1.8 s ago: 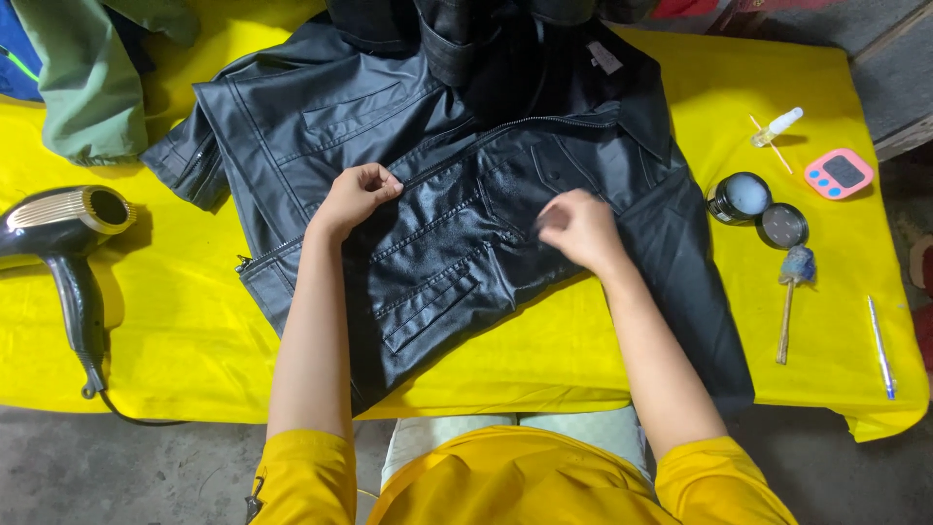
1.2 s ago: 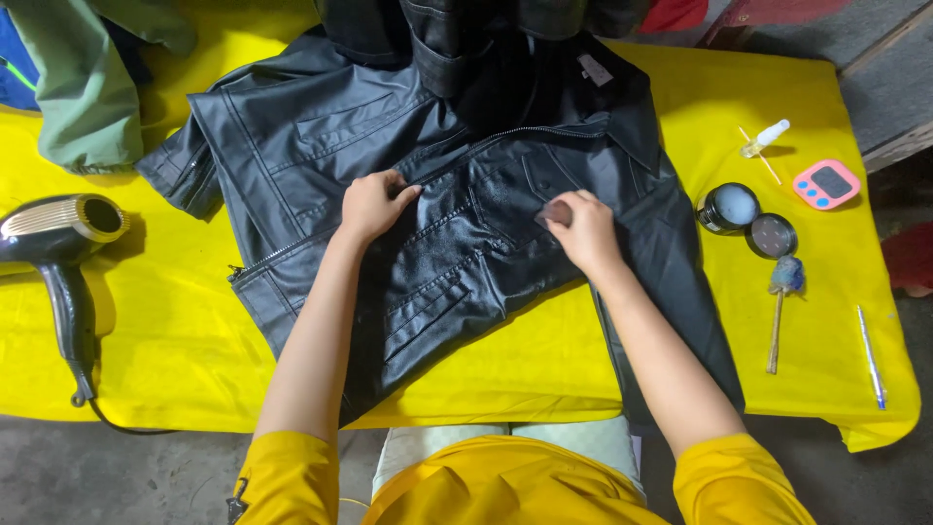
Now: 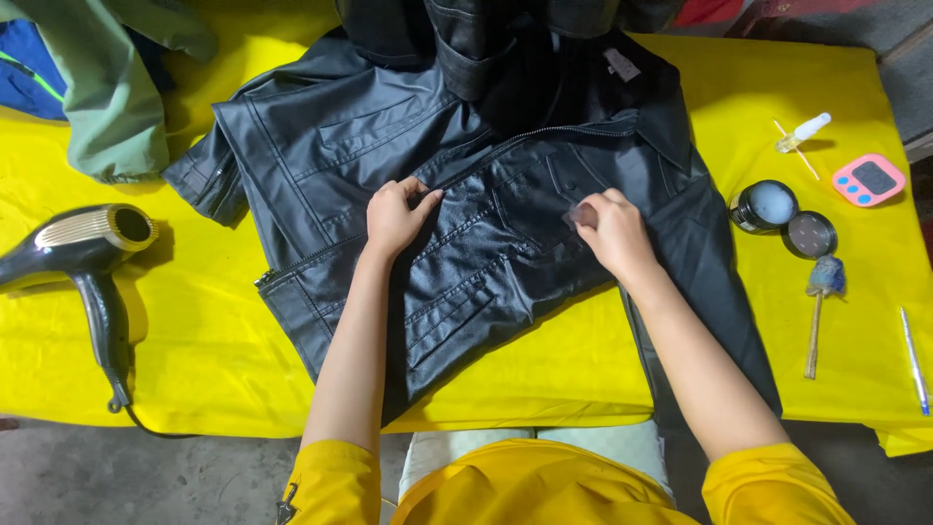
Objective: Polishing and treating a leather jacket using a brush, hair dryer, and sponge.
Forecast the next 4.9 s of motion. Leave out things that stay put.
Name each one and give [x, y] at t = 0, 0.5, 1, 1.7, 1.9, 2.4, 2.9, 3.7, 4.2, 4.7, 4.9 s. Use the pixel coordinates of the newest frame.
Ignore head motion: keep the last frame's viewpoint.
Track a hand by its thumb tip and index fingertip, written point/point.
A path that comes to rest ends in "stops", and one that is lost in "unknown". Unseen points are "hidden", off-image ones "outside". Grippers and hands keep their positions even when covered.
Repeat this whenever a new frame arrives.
brown sponge: [583, 214] [568, 203] [619, 222] [550, 169] [544, 153] [560, 201] [531, 167] [535, 167] [570, 134] [544, 175] [555, 185]
right hand: [577, 230]/[579, 212] [565, 217]/[566, 200] [603, 236]/[612, 216] [543, 175]/[553, 164] [539, 159]/[549, 149] [552, 211]/[559, 199] [525, 177]/[530, 165] [536, 177]/[537, 162] [551, 148]/[560, 130] [539, 189]/[540, 177] [550, 202]/[549, 191]

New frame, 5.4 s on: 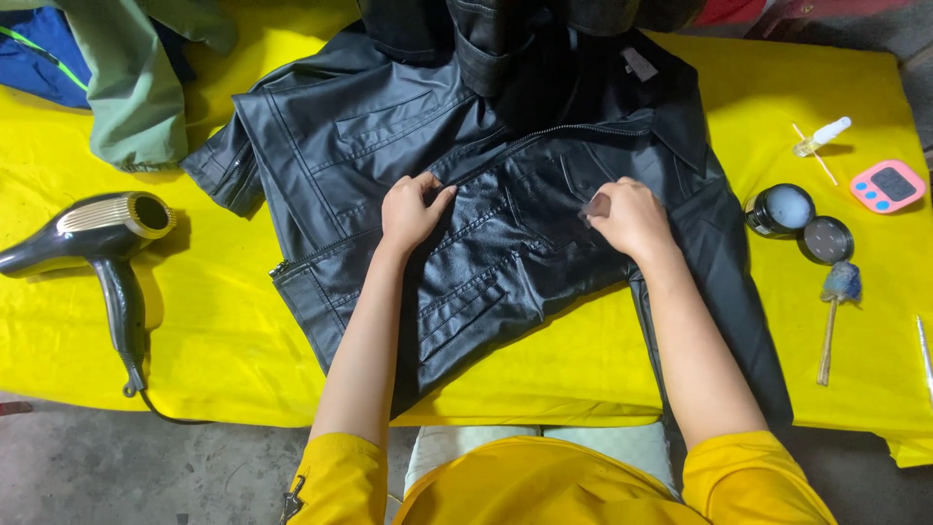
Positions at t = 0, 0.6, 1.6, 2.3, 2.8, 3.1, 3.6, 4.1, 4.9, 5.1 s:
brown sponge: [598, 206] [536, 210] [547, 209] [528, 206] [574, 236] [580, 219] [558, 151] [607, 216] [560, 174] [627, 209]
right hand: [593, 226]/[593, 214] [532, 224]/[528, 208] [536, 226]/[533, 208] [525, 218]/[523, 203] [565, 248]/[566, 233] [571, 235]/[572, 219] [555, 164]/[560, 152] [597, 231]/[597, 216] [554, 186]/[556, 174] [624, 221]/[625, 209]

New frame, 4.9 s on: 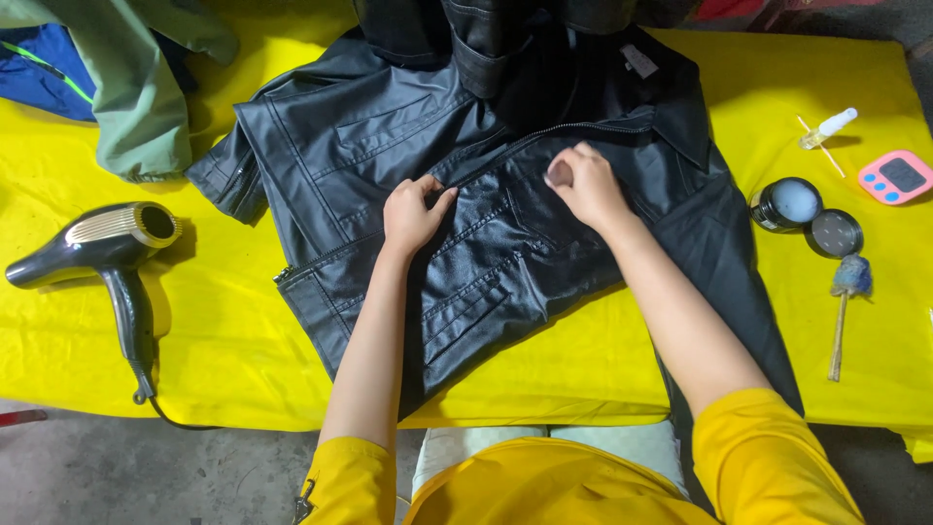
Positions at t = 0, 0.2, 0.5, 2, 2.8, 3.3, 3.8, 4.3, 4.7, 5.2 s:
brown sponge: [560, 174] [627, 208] [710, 233] [756, 366] [780, 333] [815, 238] [785, 197] [788, 194] [803, 181] [604, 226]
black leather jacket: [485, 201] [482, 201] [479, 199] [460, 220] stops
left hand: [454, 193]/[440, 196] [454, 194]/[440, 194] [442, 192]/[432, 182] [282, 238]/[251, 231] [329, 191]/[299, 162] [616, 321]/[612, 264] [635, 355]/[628, 293] [633, 357]/[626, 295] [582, 330]/[615, 295] [582, 295]/[572, 265]
right hand: [553, 186]/[556, 174] [625, 219]/[626, 207] [680, 236]/[702, 219] [730, 365]/[728, 371] [754, 334]/[749, 319] [790, 246]/[821, 224] [778, 202]/[778, 195] [778, 202]/[779, 191] [781, 186]/[796, 173] [587, 241]/[602, 209]

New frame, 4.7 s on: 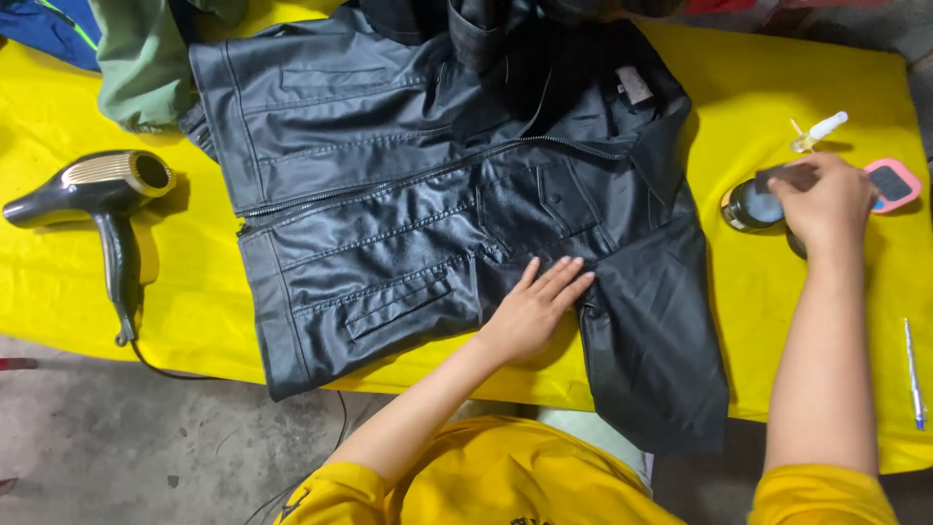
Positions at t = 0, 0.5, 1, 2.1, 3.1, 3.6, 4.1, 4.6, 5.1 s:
brown sponge: [789, 178] [587, 207] [578, 206] [586, 222] [548, 196] [592, 190] [602, 212] [571, 177] [575, 179]
left hand: [556, 307]/[591, 274] [560, 274]/[554, 244] [536, 224]/[533, 189] stops
right hand: [766, 182]/[782, 170] [569, 220]/[586, 190] [567, 220]/[572, 201] [575, 233]/[579, 213] [540, 212]/[544, 192] [577, 203]/[583, 189] [590, 227]/[595, 211] [559, 188]/[563, 171] [563, 196]/[565, 182]

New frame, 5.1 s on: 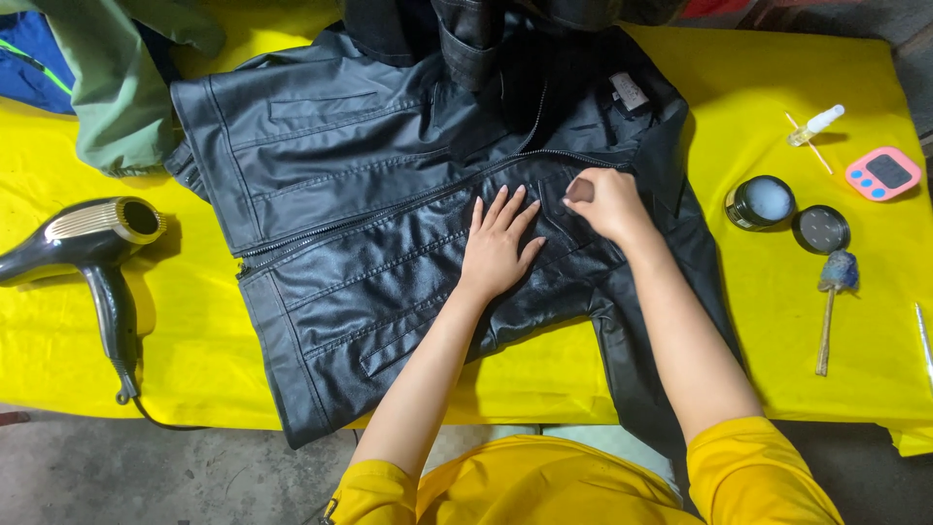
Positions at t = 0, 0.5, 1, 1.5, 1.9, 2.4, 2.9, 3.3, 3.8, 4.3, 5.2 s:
brown sponge: [580, 190] [578, 184] [574, 193] [569, 186] [565, 194] [573, 174] [558, 170] [559, 167] [565, 173] [562, 175] [587, 202]
right hand: [569, 208]/[570, 193] [563, 199]/[568, 184] [567, 210]/[570, 196] [563, 205]/[564, 190] [560, 212]/[558, 195] [559, 186]/[565, 172] [550, 181]/[553, 166] [548, 183]/[550, 167] [562, 191]/[558, 178] [557, 191]/[554, 174] [577, 217]/[578, 201]

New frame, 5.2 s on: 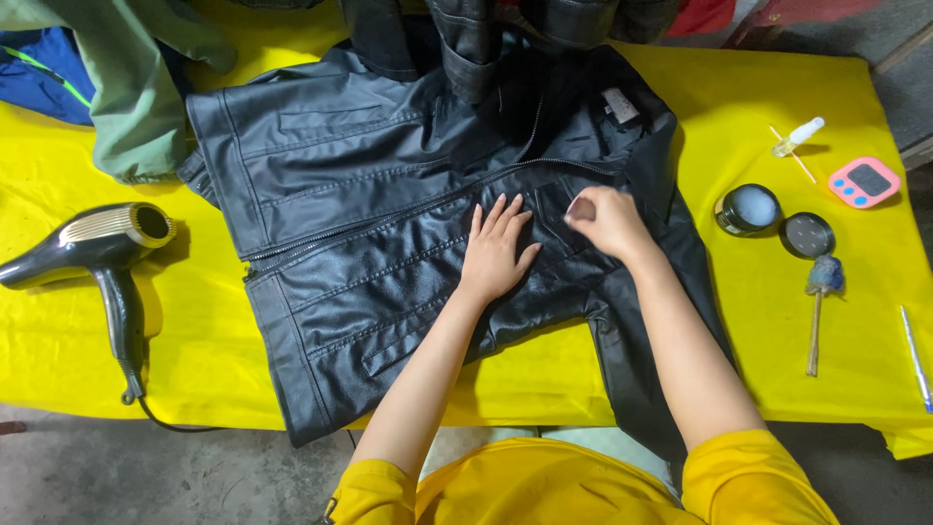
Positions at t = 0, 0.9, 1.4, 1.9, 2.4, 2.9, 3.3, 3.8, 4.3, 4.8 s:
brown sponge: [580, 210] [560, 204] [557, 198] [566, 201] [545, 201] [546, 202] [557, 212] [585, 210] [574, 204] [564, 171]
right hand: [570, 224]/[572, 209] [553, 216]/[551, 204] [549, 214]/[550, 202] [559, 215]/[563, 202] [536, 214]/[542, 202] [538, 216]/[543, 203] [546, 223]/[553, 210] [565, 220]/[578, 210] [557, 217]/[566, 204] [550, 179]/[560, 169]

